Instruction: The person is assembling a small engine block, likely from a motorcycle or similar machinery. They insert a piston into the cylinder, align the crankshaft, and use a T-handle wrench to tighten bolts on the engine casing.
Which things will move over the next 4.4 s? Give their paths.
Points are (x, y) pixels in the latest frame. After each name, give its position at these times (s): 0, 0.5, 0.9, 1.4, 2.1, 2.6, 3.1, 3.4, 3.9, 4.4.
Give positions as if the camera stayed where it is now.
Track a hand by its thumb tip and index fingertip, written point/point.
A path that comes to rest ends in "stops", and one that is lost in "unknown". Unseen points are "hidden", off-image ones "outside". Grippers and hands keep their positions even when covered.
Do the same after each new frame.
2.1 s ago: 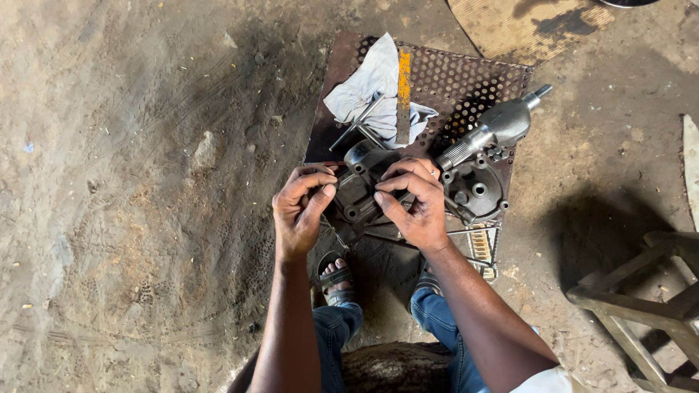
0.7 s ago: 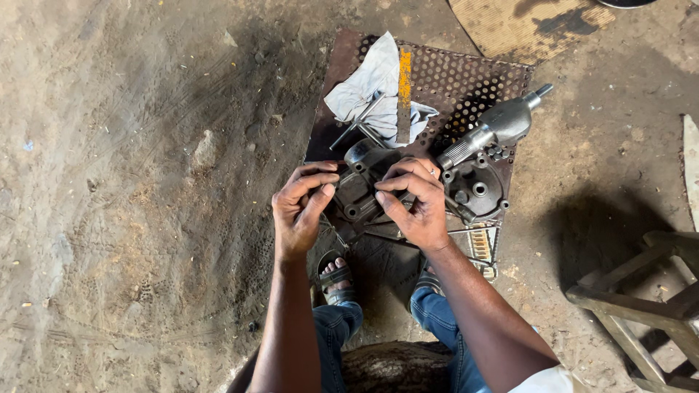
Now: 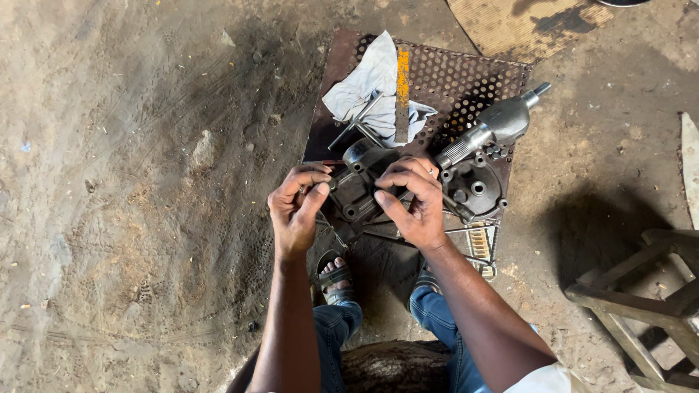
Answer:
right hand: (378, 194)/(381, 185) (377, 195)/(380, 188) (378, 196)/(380, 187) (422, 145)/(422, 139) (432, 154)/(438, 142) (454, 141)/(453, 143) (459, 123)/(457, 145) (444, 144)/(453, 141) (471, 126)/(470, 116) (449, 141)/(468, 133)

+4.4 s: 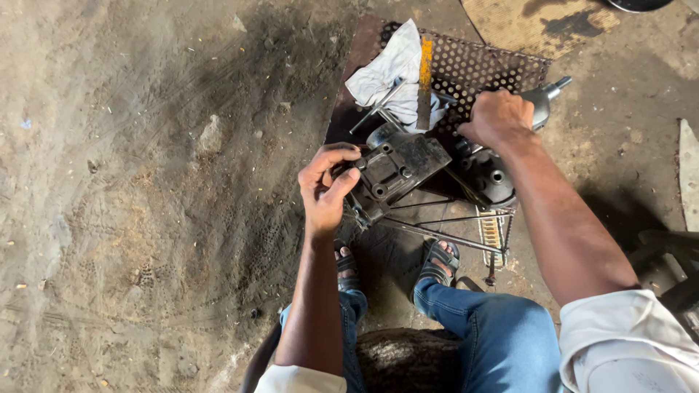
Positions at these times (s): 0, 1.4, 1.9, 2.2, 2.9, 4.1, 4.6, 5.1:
small dark hex bolt: hidden (379, 179) (399, 136) (386, 142) (382, 142) stops
left hand: (356, 175)/(355, 157) (367, 184)/(366, 171) (377, 193)/(371, 182) (376, 196)/(373, 182) (383, 197)/(376, 176) (379, 196)/(371, 177) (383, 198)/(379, 178) (377, 198)/(374, 178)
right hand: (463, 133)/(481, 125) (391, 183)/(385, 168) (401, 140)/(401, 127) (393, 146)/(391, 136) (389, 147)/(385, 130) (380, 148)/(386, 133) (382, 149)/(384, 136) (385, 147)/(381, 133)

